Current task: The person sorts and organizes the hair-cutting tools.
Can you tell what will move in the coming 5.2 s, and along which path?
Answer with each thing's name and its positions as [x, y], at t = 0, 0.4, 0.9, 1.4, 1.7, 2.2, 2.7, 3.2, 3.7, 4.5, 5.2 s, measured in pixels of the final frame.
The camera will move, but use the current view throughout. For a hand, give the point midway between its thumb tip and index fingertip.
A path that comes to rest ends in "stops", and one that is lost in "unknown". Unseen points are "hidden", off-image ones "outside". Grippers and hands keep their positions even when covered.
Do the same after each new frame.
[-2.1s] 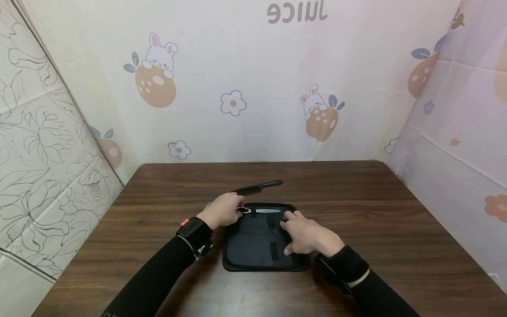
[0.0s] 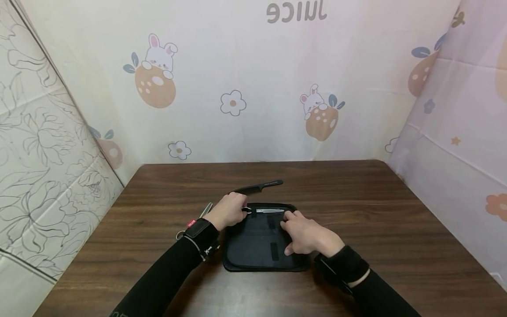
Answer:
left hand: [252, 212] [255, 212] [256, 212] [257, 213] [258, 212] [259, 212] [257, 211] [256, 211] [253, 212] [224, 212] [203, 228]

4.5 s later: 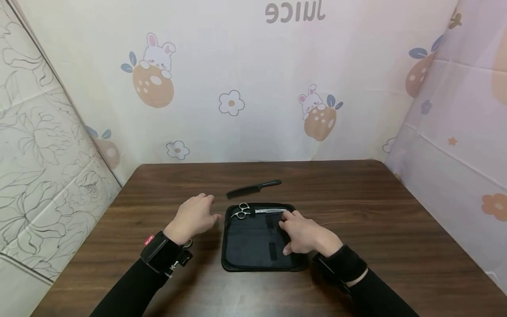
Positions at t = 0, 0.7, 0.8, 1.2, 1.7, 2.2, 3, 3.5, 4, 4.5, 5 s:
silver hair scissors: [194, 225] [195, 224] [195, 224] [196, 224] [196, 224] [196, 226] [199, 224] [208, 218] [215, 212] [224, 207] [231, 202]
left hand: [222, 212] [202, 229] [201, 231] [198, 234] [196, 233] [198, 236] [201, 234] [208, 231] [217, 220] [227, 214] [236, 210]

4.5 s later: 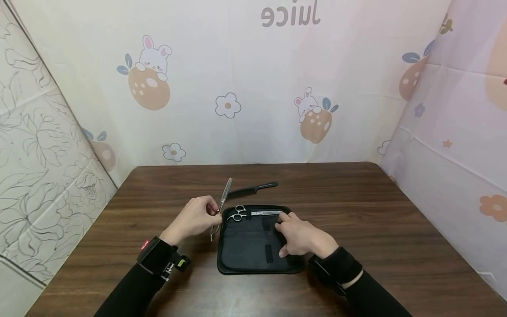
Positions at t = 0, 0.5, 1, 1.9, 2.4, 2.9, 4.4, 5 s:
silver hair scissors: [220, 210] [227, 204] [232, 202] [239, 198] [243, 199] [247, 204] [262, 212] [264, 211]
left hand: [223, 216] [232, 213] [237, 209] [244, 206] [249, 208] [253, 211] [269, 221] [271, 220]
right hand: [285, 243] [285, 243] [285, 244] [285, 242] [285, 242] [285, 237] [271, 200] [270, 202]

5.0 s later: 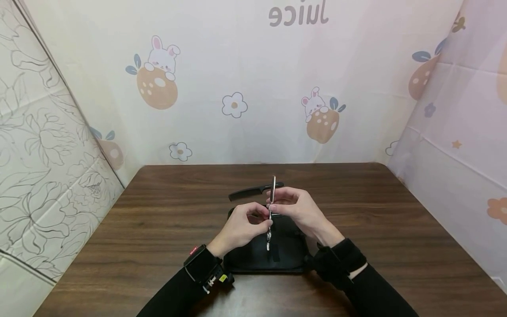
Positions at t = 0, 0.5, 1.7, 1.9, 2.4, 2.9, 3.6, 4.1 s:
silver hair scissors: [271, 211] [272, 208] [280, 207] [280, 207] [283, 208] [286, 208] [290, 210] [291, 212]
left hand: [278, 221] [279, 218] [257, 227] [256, 228] stops
right hand: [277, 202] [279, 200] [285, 199] [285, 200] [283, 202] [286, 205] [291, 211] [293, 214]

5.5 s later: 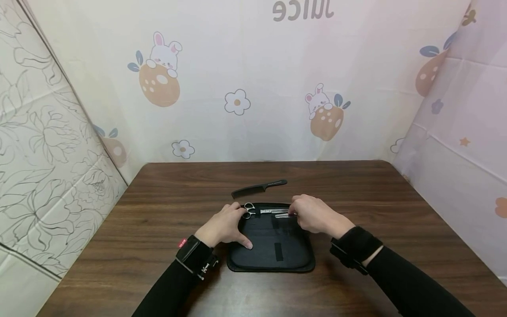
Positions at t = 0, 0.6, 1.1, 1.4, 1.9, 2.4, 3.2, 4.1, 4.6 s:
silver hair scissors: [300, 215] [303, 218] [304, 219] [303, 219] [301, 219] [298, 219] [294, 220] [291, 220] [290, 220]
right hand: [302, 217] [306, 221] [306, 221] [304, 222] [301, 222] [299, 222] [296, 221] [292, 222] [290, 222]

